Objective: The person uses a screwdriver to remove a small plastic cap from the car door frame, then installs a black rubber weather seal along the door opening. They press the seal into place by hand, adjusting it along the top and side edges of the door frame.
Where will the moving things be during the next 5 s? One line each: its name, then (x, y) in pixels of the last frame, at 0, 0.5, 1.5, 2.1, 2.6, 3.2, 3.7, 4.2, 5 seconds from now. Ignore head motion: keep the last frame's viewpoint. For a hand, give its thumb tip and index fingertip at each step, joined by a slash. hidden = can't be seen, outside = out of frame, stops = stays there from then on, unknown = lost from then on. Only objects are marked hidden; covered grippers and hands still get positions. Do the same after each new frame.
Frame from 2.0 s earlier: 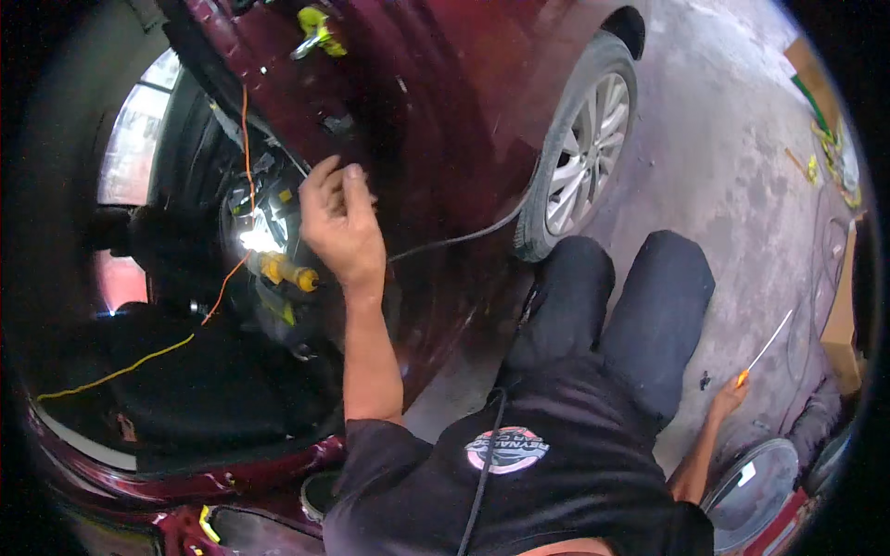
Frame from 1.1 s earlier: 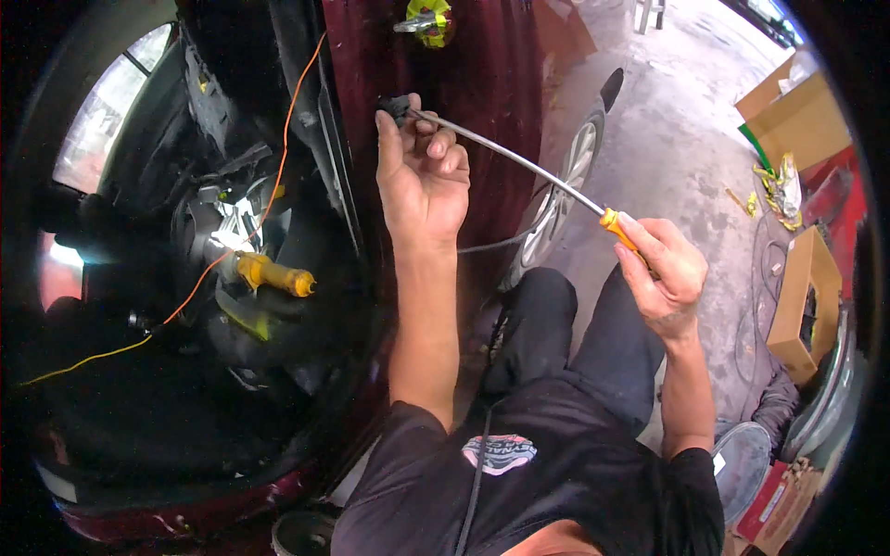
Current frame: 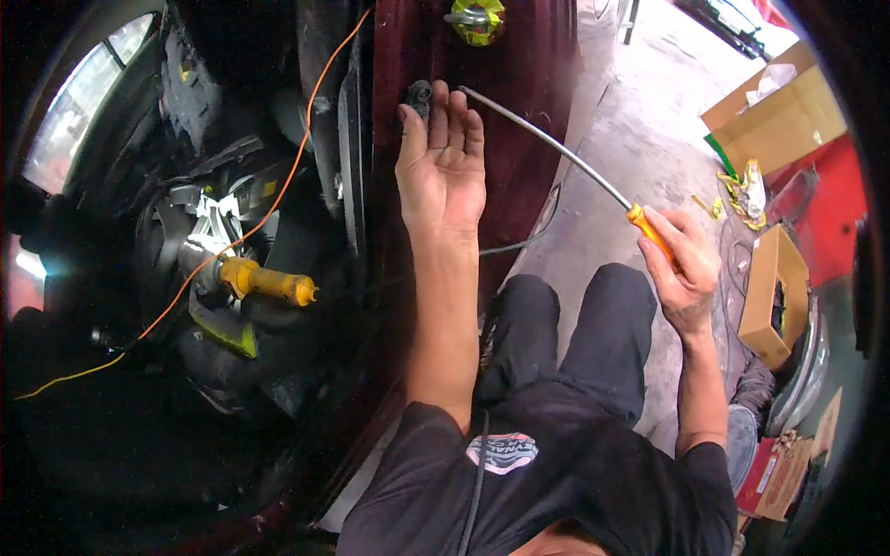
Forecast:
yellow-handled screwdriver: (591, 172) (582, 168) (579, 169) (586, 153) (595, 137) (590, 150) (602, 153) (609, 159) (608, 157)
left hand: (401, 111)/(426, 94) (402, 106)/(432, 86) (407, 104)/(434, 88) (411, 106)/(435, 87) (413, 108)/(442, 87) (498, 97)/(530, 84) (488, 105)/(523, 92) (515, 110)/(539, 106) (516, 112)/(532, 108)
right hand: (649, 241)/(649, 211) (642, 233)/(641, 202) (641, 233)/(638, 202) (659, 221)/(651, 189) (677, 209)/(662, 178) (685, 229)/(677, 196) (682, 238)/(686, 187) (684, 241)/(682, 187) (673, 235)/(670, 178)

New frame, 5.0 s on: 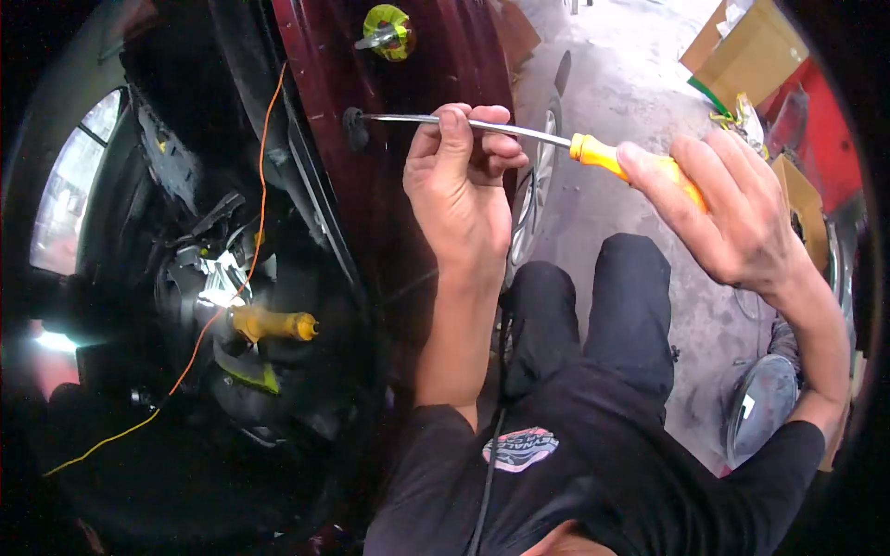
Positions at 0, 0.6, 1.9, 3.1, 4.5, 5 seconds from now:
yellow-handled screwdriver: (549, 138) (545, 131) (530, 134) (515, 136) (504, 138) (499, 136)
left hand: (445, 119)/(463, 109) (477, 117)/(507, 105) (456, 111)/(486, 100) (467, 107)/(494, 102) (438, 109)/(467, 99) (423, 108)/(452, 96)
right hand: (642, 203)/(623, 141) (681, 157)/(654, 167) (678, 171)/(652, 143) (640, 162)/(620, 155) (646, 181)/(621, 131) (623, 168)/(603, 127)

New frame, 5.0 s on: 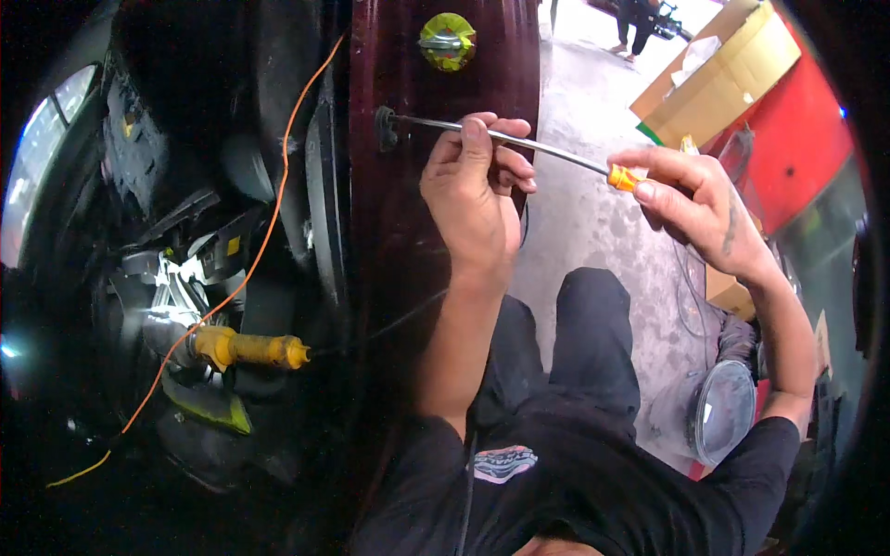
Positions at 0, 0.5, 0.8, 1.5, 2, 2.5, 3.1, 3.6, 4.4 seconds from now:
yellow-handled screwdriver: (567, 156) (567, 158) (560, 151) (583, 150) (641, 323) (627, 367) (619, 377) stops
yellow masking tape: (446, 42) (446, 42) (446, 42) (446, 42) (446, 42) (450, 35) (458, 36) (485, 34) (433, 81)
left hand: (471, 121)/(492, 116) (466, 122)/(493, 116) (455, 118)/(483, 113) (441, 134)/(441, 125) (451, 64)/(442, 63) (433, 75)/(429, 77) (444, 66)/(438, 71) (382, 91)/(375, 90) (425, 222)/(413, 207)
right hand: (644, 197)/(624, 162) (654, 207)/(633, 182) (657, 202)/(622, 159) (682, 207)/(669, 168) (637, 338)/(638, 340) (624, 377)/(626, 379) (625, 241)/(626, 226) (499, 75)/(497, 49) (406, 189)/(411, 174)

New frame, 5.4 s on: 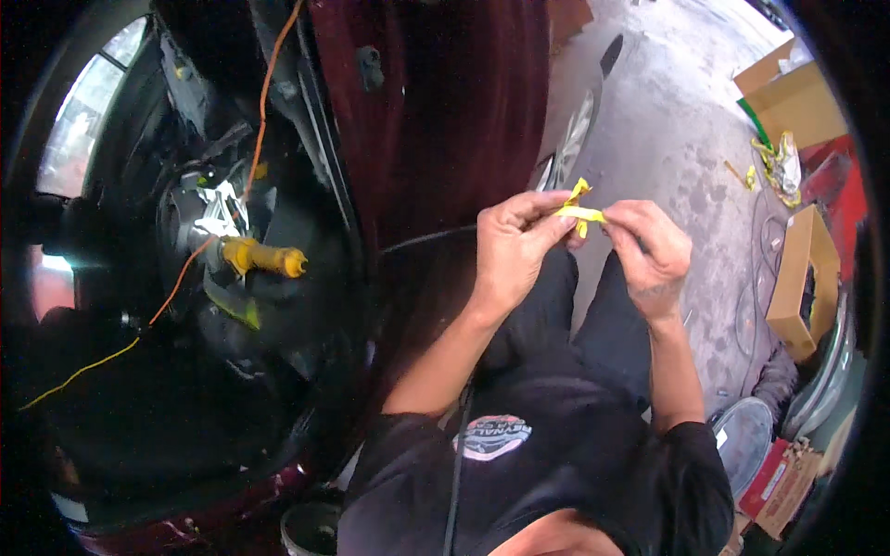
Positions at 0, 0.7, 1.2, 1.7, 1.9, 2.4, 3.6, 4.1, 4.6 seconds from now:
yellow-handled screwdriver: (655, 360) (655, 360) (655, 360) (655, 360) (655, 360) (660, 349) (698, 194) (670, 113) (489, 66)
yellow masking tape: (580, 211) (585, 213) (648, 250) (685, 309) (725, 358) (646, 380) (670, 277) (725, 214) (572, 178)
left hand: (567, 216)/(575, 202) (574, 211)/(583, 207) (608, 271)/(606, 240) (545, 265)/(551, 249) (514, 243)/(519, 229) (497, 242)/(504, 229) (755, 228)/(756, 235) (766, 89)/(787, 121) outside
right hand: (607, 229)/(607, 211) (584, 246)/(582, 223) (663, 228)/(656, 215) (700, 304)/(705, 293) (709, 350)/(720, 341) (643, 361)/(657, 353) (767, 293)/(772, 235) unknown

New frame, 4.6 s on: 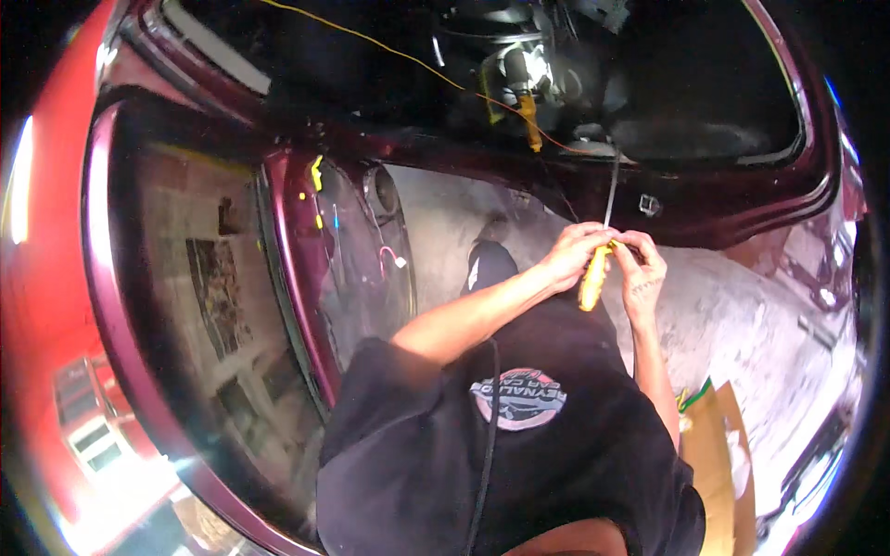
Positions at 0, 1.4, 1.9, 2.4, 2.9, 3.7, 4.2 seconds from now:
yellow-handled screwdriver: (605, 234) (494, 420) (449, 541) (391, 548) outside (556, 544) (541, 525)
yellow masking tape: (612, 245) (500, 287) (486, 293) stops
maroon car door: (257, 320) (257, 320) (257, 320) (333, 402) (394, 369) (477, 356) (448, 355)
left hand: (609, 236)/(613, 239) (488, 400)/(492, 402) (447, 521)/(444, 521) (385, 524)/(375, 521) (447, 524)/(439, 518) (551, 492)/(547, 487) (527, 490)/(521, 489)
right hand: (617, 249)/(616, 242) (485, 314)/(477, 311) (484, 317)/(478, 322) (456, 470)/(432, 463) outside (581, 535)/(565, 543) (567, 551)/outside

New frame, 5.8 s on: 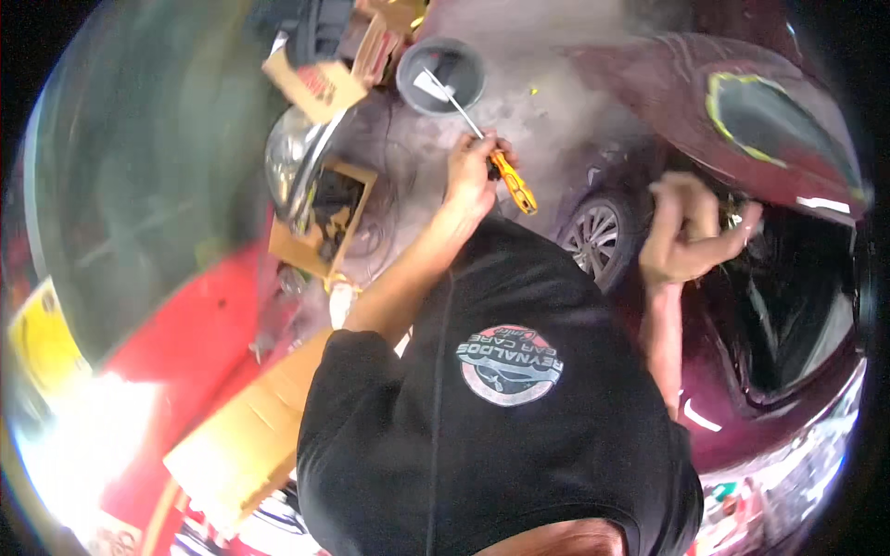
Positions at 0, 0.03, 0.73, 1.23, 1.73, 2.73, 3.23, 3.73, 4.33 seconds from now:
yellow-handled screwdriver: (483, 139) (480, 150) (583, 234) (527, 241) (526, 272) (599, 247) (605, 222) (696, 232) (750, 208)
maroon car door: (730, 118) (730, 118) (730, 118) (730, 118) (730, 118) (686, 7) outside outside outside
small black plastic part: (494, 170) (491, 180) (357, 260) (321, 249) hidden hidden hidden hidden hidden
left hand: (493, 123)/(496, 120) (492, 138)/(495, 135) (347, 248)/(347, 246) (328, 252)/(322, 249) (390, 261)/(390, 260) outside unknown
right hand: (663, 180)/(717, 151) (631, 188)/(672, 153) (594, 254)/(592, 258) (532, 248)/(536, 246) (529, 287)/(540, 281) (590, 263)/(584, 263) (599, 232)/(595, 229) (674, 229)/(676, 229) (742, 194)/(739, 195)

